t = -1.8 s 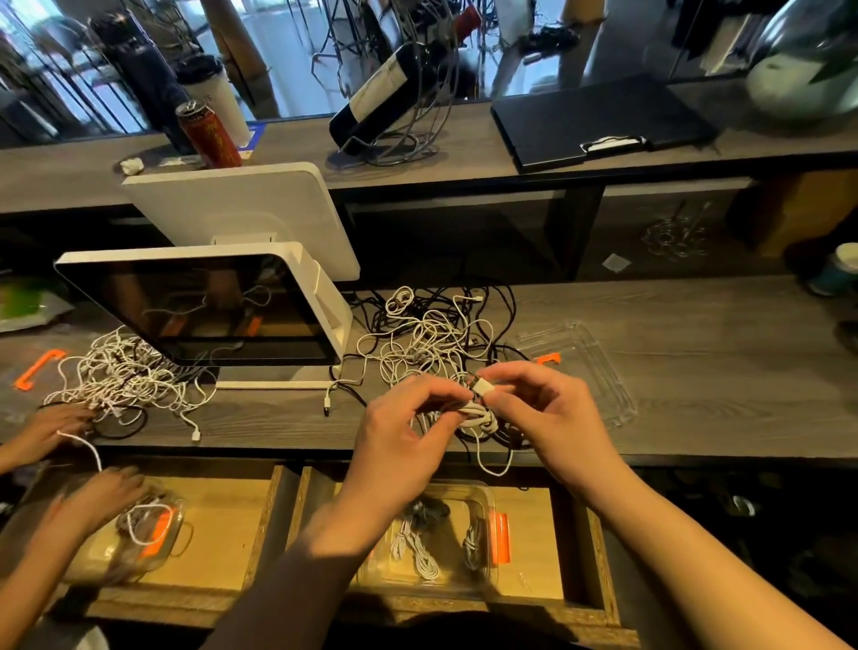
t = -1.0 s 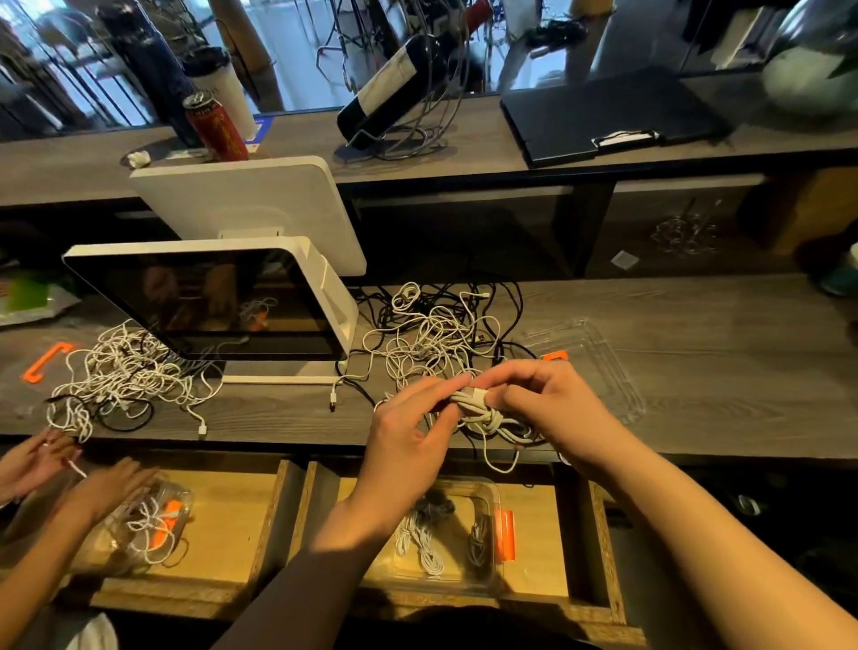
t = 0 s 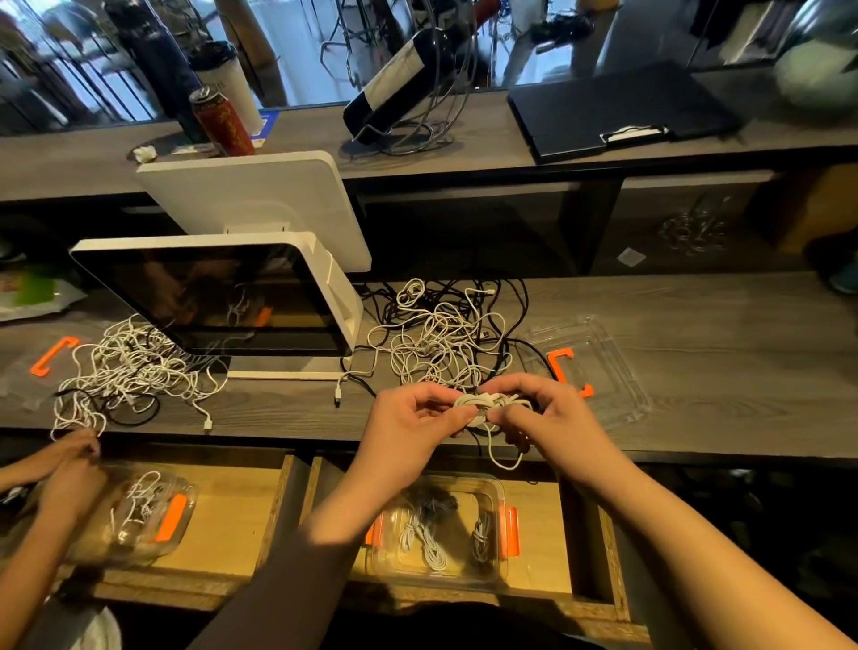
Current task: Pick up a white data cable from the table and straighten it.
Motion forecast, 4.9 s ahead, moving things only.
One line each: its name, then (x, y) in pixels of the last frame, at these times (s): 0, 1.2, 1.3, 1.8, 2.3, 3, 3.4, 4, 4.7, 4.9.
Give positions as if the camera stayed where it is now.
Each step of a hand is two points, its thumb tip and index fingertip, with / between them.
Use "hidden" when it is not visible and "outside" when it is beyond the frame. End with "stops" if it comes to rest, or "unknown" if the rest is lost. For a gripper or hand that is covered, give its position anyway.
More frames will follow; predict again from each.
coiled white data cable: (488, 407) (481, 397) (481, 397) (484, 407) (480, 411) (489, 404) (489, 416) (486, 422) (440, 471) (434, 495)
left hand: (472, 411)/(472, 399) (470, 402)/(468, 383) (468, 402)/(467, 381) (470, 405)/(474, 393) (466, 409)/(473, 399) (468, 404)/(470, 397) (478, 416)/(477, 411) (468, 419)/(472, 407) (404, 473)/(408, 458) (405, 493)/(405, 481)
right hand: (488, 410)/(478, 392) (493, 389)/(478, 383) (492, 387)/(477, 382) (494, 394)/(479, 398) (491, 403)/(480, 400) (496, 398)/(484, 393) (500, 413)/(485, 406) (494, 420)/(477, 411) (438, 478)/(441, 469) (433, 497)/(442, 490)

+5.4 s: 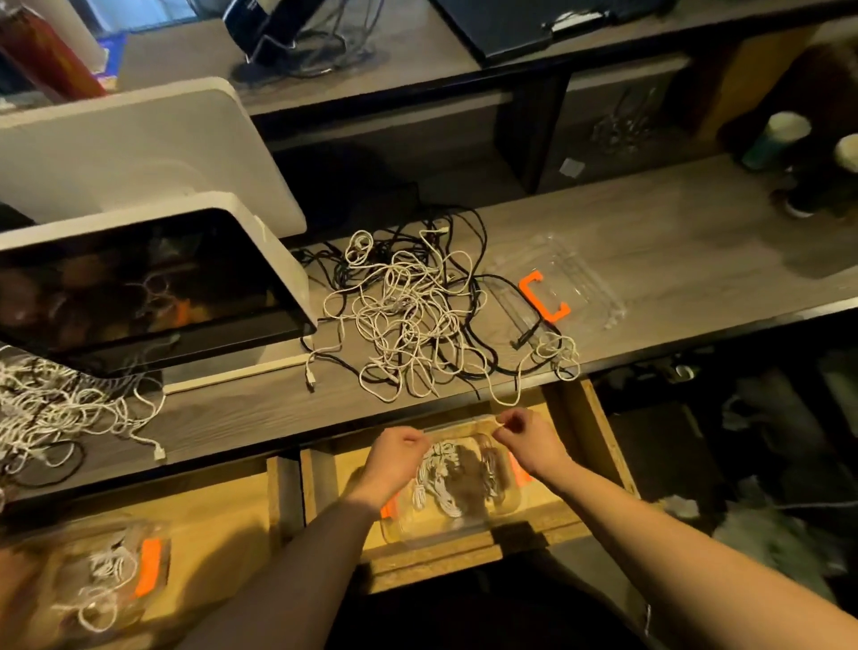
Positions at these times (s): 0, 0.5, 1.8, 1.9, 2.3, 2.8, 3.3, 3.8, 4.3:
white data cable: (550, 359) (546, 362) (459, 339) (454, 347) (439, 399) (447, 391) (462, 361) (457, 377) (448, 374)
left hand: (430, 436)/(434, 441) (476, 397)/(497, 367) (447, 355)/(443, 366) (437, 347)/(440, 362) (420, 367)/(433, 367) (439, 364)/(450, 370) (385, 348)/(395, 378) (308, 346)/(333, 356) (431, 336)/(448, 348)
right hand: (491, 430)/(495, 424) (517, 412)/(512, 395) (520, 280)/(503, 303) (511, 299)/(503, 322) (434, 360)/(433, 379) (499, 348)/(491, 385) (589, 327)/(563, 359) (558, 359)/(569, 397) (460, 376)/(454, 352)

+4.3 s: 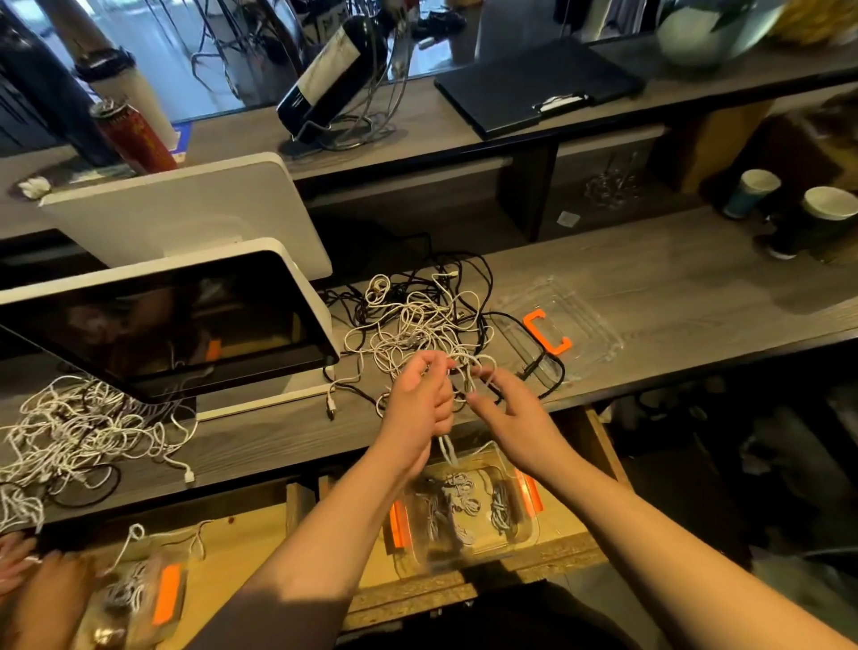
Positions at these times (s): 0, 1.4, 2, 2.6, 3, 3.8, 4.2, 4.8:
white data cable: (456, 395) (455, 374) (471, 359) (454, 416) (444, 405) (465, 407) (453, 393) (426, 393)
left hand: (440, 354)/(454, 366) (435, 364)/(422, 346) (399, 361)/(419, 365) (433, 388)/(429, 402) (412, 370)/(408, 388) (457, 384)/(461, 406) (435, 363)/(455, 379) (400, 340)/(449, 341)
right hand: (466, 392)/(461, 372) (473, 385)/(467, 401) (537, 359)/(524, 371) (461, 426)/(443, 406) (448, 415)/(450, 421) (478, 418)/(479, 394) (459, 409)/(439, 424) (447, 401)/(434, 433)

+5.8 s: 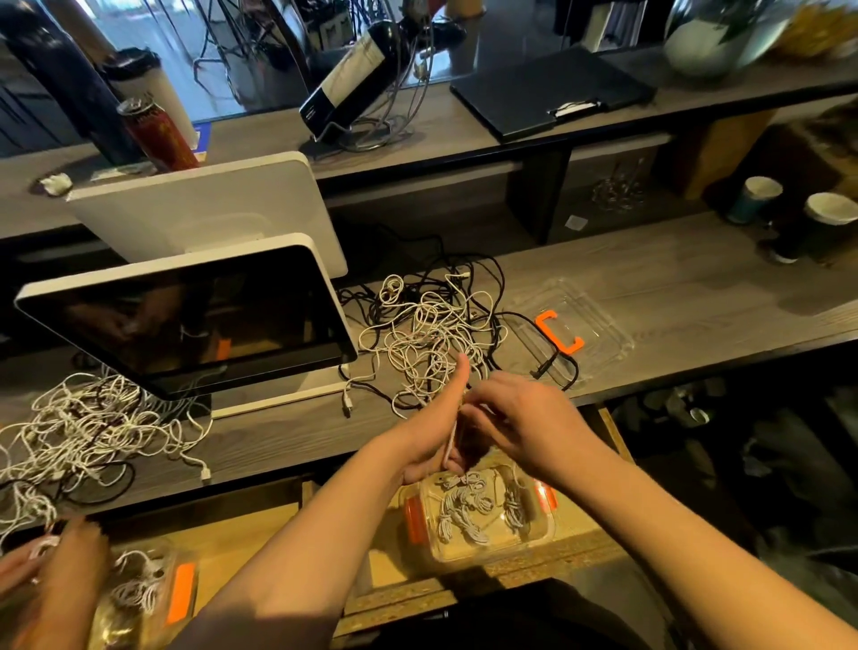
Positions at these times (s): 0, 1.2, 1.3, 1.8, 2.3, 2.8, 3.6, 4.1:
white data cable: (452, 434) (477, 390) (478, 389) (503, 391) (518, 421) (539, 397) (555, 406) (545, 421)
left hand: (466, 353)/(493, 440) (465, 344)/(507, 338) (461, 339)/(503, 331) (476, 335)/(513, 338) (476, 335)/(508, 342) (520, 339)/(566, 407) (585, 416)/(591, 442) (556, 381)/(576, 389)
right hand: (463, 407)/(461, 406) (515, 396)/(507, 423) (517, 401)/(509, 428) (522, 428)/(522, 458) (529, 440)/(537, 471) (548, 414)/(535, 424) (579, 378)/(590, 387) (585, 391)/(594, 413)

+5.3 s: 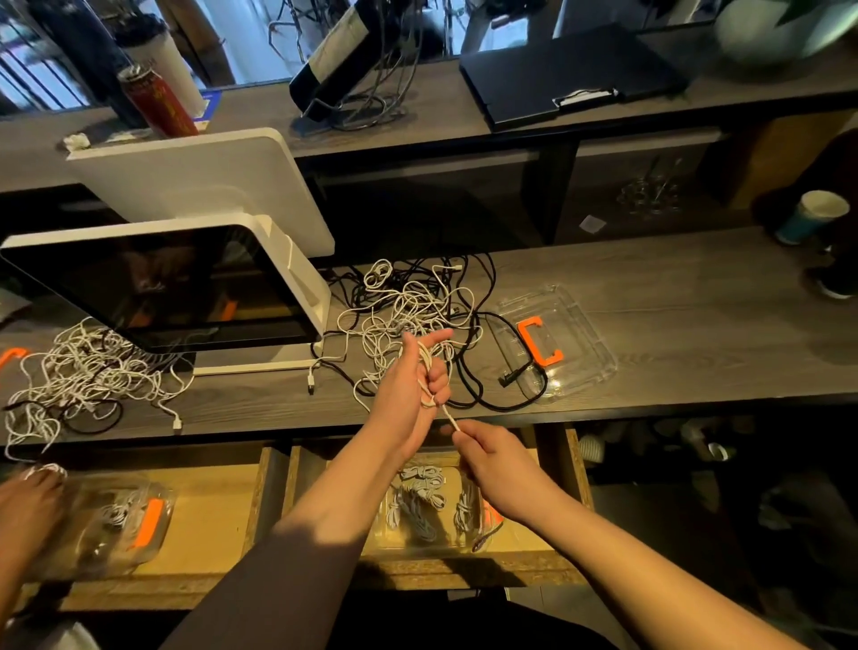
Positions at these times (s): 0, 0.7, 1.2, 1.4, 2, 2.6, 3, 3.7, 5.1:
white data cable: (432, 383) (440, 385) (451, 431) (439, 431) (407, 395) (375, 409) (391, 432) (422, 440) (466, 436)
left hand: (409, 332)/(452, 335) (441, 339)/(472, 376) (481, 425)/(497, 453) (453, 399)/(482, 415) (385, 353)/(431, 345) (344, 350)/(385, 344) (403, 363)/(438, 384) (439, 415)/(468, 430) (473, 382)/(458, 427)
right hand: (453, 430)/(434, 432) (437, 397)/(434, 407) (449, 408)/(466, 394) (462, 398)/(486, 413) (465, 417)/(461, 452) (410, 489)/(430, 527) (405, 468)/(389, 475) (459, 409)/(490, 429) (467, 443)/(464, 449)

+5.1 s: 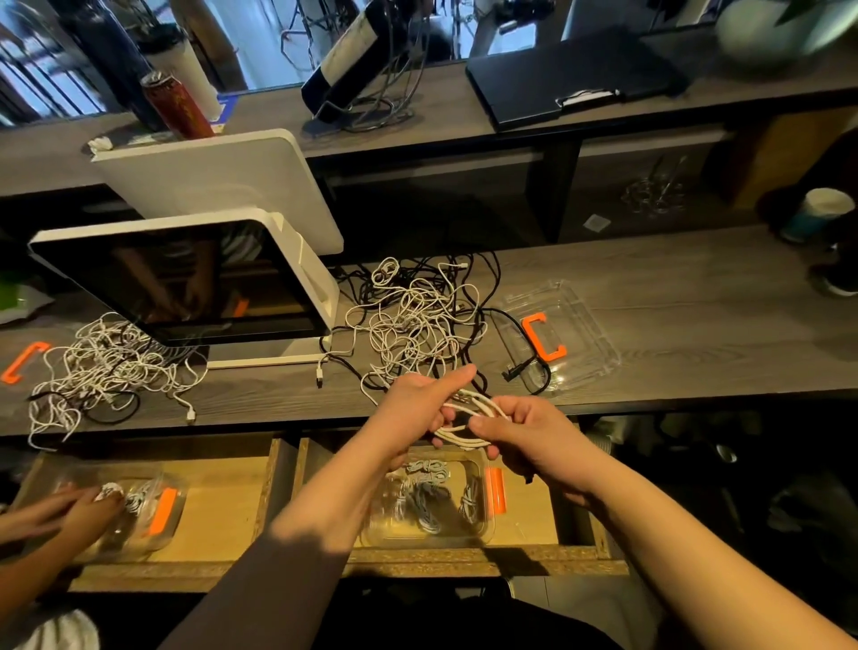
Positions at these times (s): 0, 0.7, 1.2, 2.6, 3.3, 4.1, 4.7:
white data cable: (468, 418) (469, 407) (459, 405) (473, 424) (473, 416) (466, 412) (451, 415)
left hand: (475, 367)/(460, 410) (464, 367)/(475, 408) (433, 354)/(430, 402) (449, 392)/(451, 419) (472, 412)/(476, 420) (468, 419)/(473, 401) (447, 418)/(449, 401)
right hand: (469, 424)/(466, 432) (506, 399)/(503, 405) (451, 452)/(444, 443) (471, 396)/(466, 408) (483, 397)/(479, 397) (477, 396)/(460, 383) (463, 402)/(448, 402)

